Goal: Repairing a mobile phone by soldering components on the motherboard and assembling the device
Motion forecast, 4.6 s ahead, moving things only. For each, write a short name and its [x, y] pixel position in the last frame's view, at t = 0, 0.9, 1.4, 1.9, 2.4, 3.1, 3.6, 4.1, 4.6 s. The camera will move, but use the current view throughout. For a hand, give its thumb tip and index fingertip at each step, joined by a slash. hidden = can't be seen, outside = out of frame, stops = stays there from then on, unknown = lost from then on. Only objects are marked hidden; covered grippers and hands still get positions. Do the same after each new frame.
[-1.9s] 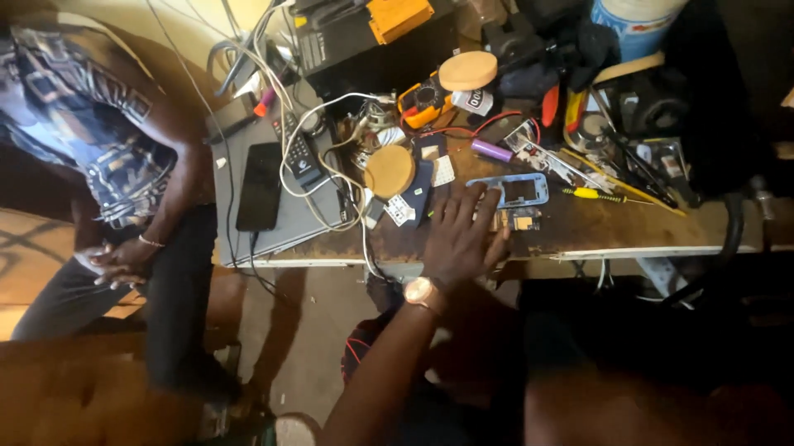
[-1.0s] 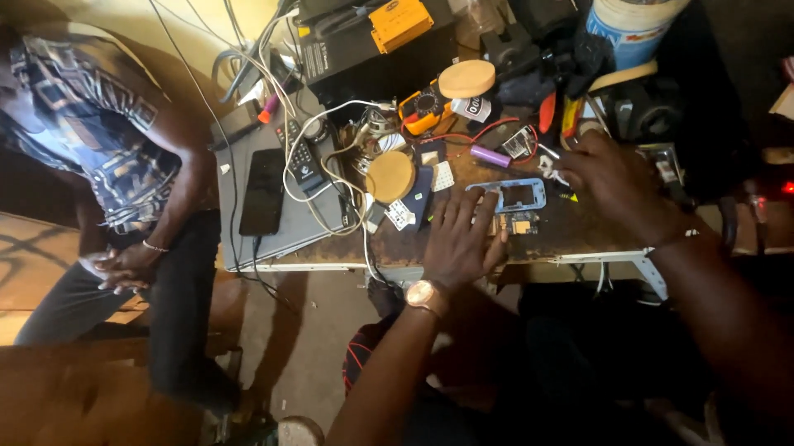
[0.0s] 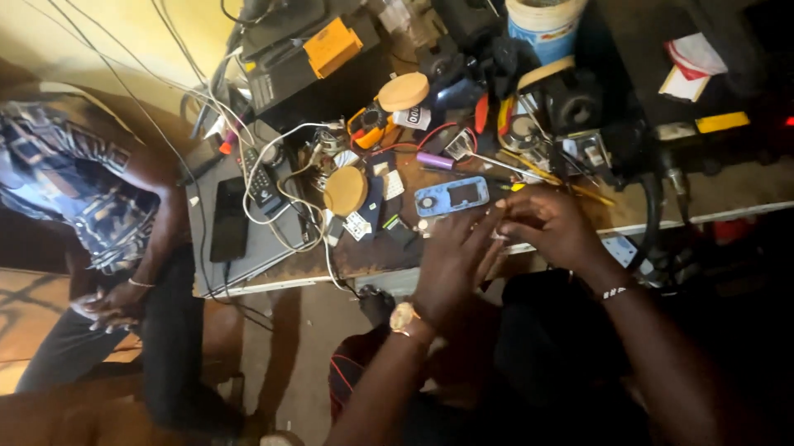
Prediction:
crumpled white tissue wad: [500, 232] [488, 219] [505, 220] [501, 232] [496, 211] [448, 225] stops
left hand: [501, 244]/[497, 216] [497, 227]/[492, 213] [493, 224]/[510, 230] [493, 240]/[493, 231] [449, 235]/[439, 215] stops
right hand: [497, 231]/[499, 206] [498, 226]/[500, 213] [501, 234]/[503, 215] [503, 234]/[502, 224] [500, 214]/[500, 201] [456, 221]/[457, 217] [454, 229]/[462, 228] [457, 232]/[462, 231] [453, 223]/[460, 222]

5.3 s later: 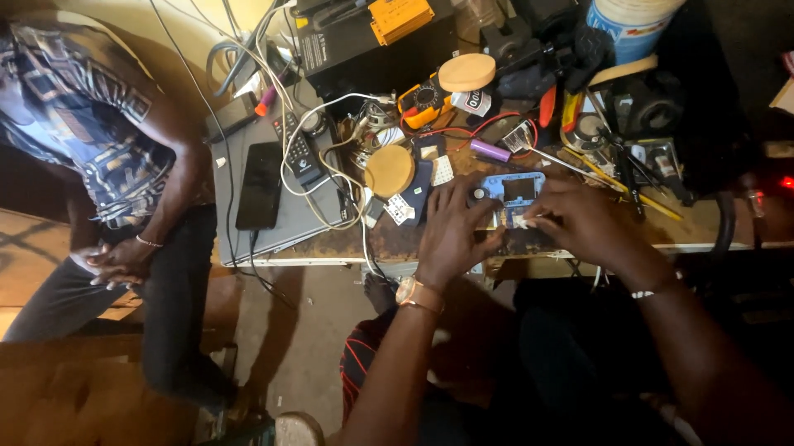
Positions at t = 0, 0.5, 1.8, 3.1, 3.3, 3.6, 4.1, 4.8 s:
crumpled white tissue wad: [522, 222] [524, 224] [560, 205] stops
left hand: [505, 231]/[498, 208] [508, 226]/[501, 204] [517, 240]/[524, 219] [532, 259]/[540, 217] [532, 260]/[539, 217] [533, 261]/[539, 217] [530, 262]/[540, 218] [524, 265]/[541, 215]
right hand: [532, 225]/[533, 226] [535, 233]/[536, 231] [566, 208]/[569, 205] stops

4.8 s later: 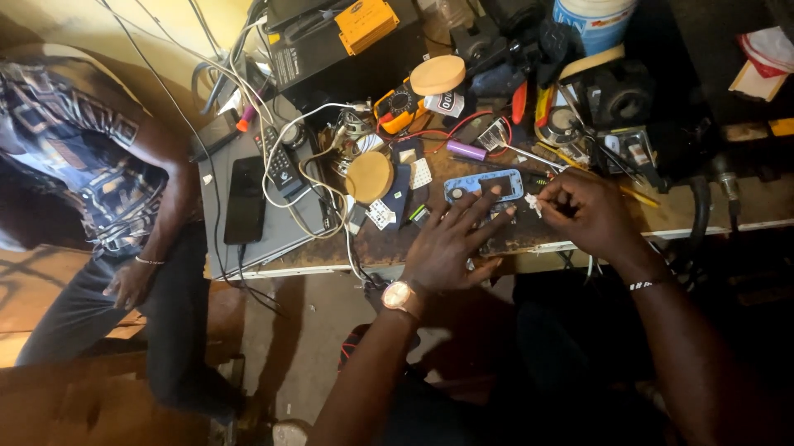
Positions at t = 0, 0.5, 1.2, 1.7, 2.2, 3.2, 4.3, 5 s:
crumpled white tissue wad: [532, 202] [532, 201] [532, 202] [530, 204] [519, 204] [516, 206] [522, 205] [527, 203]
left hand: [502, 262]/[514, 213] [504, 263]/[510, 215] [446, 209]/[448, 209] [482, 232]/[479, 211] [485, 239]/[485, 215] [485, 239]/[485, 216] [483, 238]/[485, 215] [480, 239]/[480, 209]
right hand: [538, 207]/[542, 200] [537, 207]/[543, 201] [537, 208]/[542, 201] [535, 208]/[538, 200] [525, 210]/[526, 203] [522, 218]/[522, 214] [526, 213]/[530, 211] [535, 206]/[533, 204]

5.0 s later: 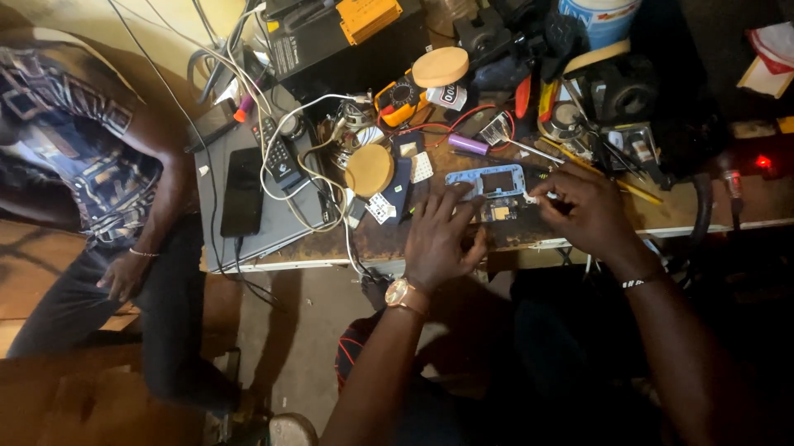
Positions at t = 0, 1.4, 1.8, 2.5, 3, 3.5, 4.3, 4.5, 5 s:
crumpled white tissue wad: [530, 198] [529, 198] [529, 199] [528, 199] [502, 204] [486, 214] [487, 211] [486, 212] [506, 197]
right hand: [538, 201]/[537, 199] [537, 199]/[536, 199] [536, 200]/[534, 198] [536, 200]/[536, 199] [510, 204]/[506, 196] [490, 220]/[483, 207] [493, 215]/[494, 210] [491, 215]/[492, 212] [514, 195]/[516, 196]

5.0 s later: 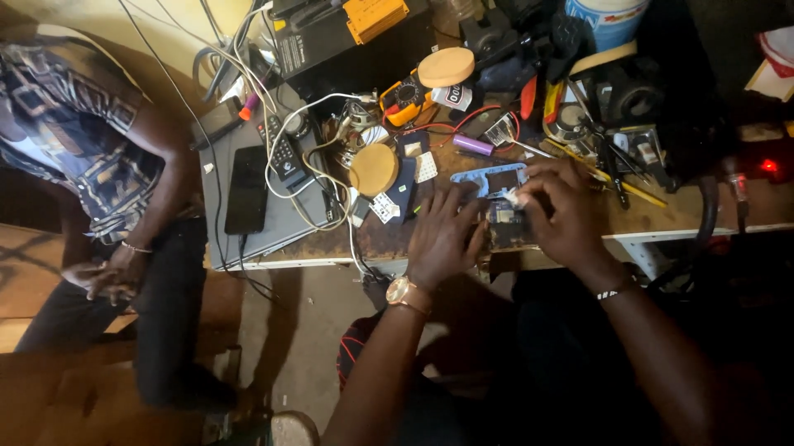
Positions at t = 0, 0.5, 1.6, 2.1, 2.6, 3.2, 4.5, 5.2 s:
crumpled white tissue wad: [512, 196] [504, 207] [514, 195] [516, 199] [516, 202] [531, 187] stops
left hand: [486, 225]/[483, 210] [487, 224]/[484, 209] [486, 225]/[485, 210] [487, 225]/[485, 212] [487, 224]/[484, 212] [485, 226]/[485, 213] [475, 234]/[470, 183] [509, 258]/[516, 209]
right hand: [521, 194]/[523, 195] [513, 206]/[515, 203] [523, 196]/[525, 194] [524, 201]/[524, 201] [520, 203]/[521, 198] [541, 187]/[539, 186] stops

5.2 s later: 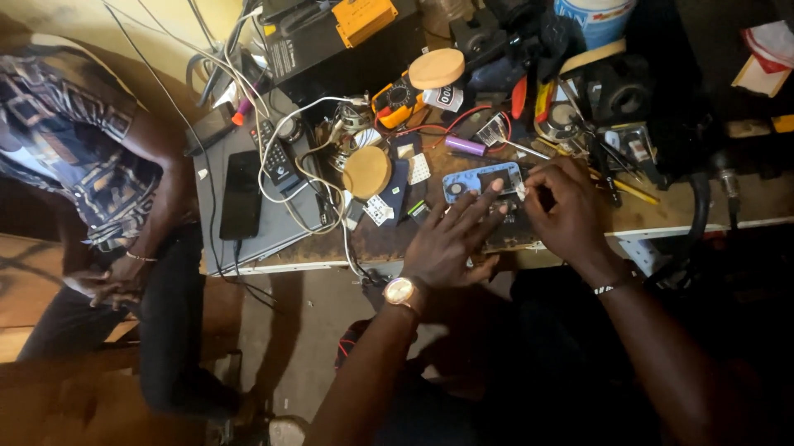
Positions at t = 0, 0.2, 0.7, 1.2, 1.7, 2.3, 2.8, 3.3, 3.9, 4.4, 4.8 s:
crumpled white tissue wad: [521, 190] [519, 189] [521, 189] [557, 172] [531, 201] [555, 187] [560, 176] [566, 164] stops
left hand: [501, 260]/[506, 211] [500, 258]/[503, 214] [494, 248]/[494, 191] [499, 254]/[493, 218] [497, 250]/[488, 196] [496, 253]/[486, 222] [498, 253]/[493, 232] [443, 218]/[441, 197] [440, 217]/[449, 209] [495, 226]/[486, 213] [489, 220]/[486, 216]
right hand: [530, 189]/[530, 188] [529, 189]/[529, 188] [531, 188]/[531, 189] [569, 175]/[563, 167] [537, 184]/[531, 176] [547, 191]/[535, 182] [524, 197]/[526, 187] [509, 220]/[514, 214] [501, 220]/[510, 222] [502, 224]/[512, 221] [513, 204]/[507, 199]

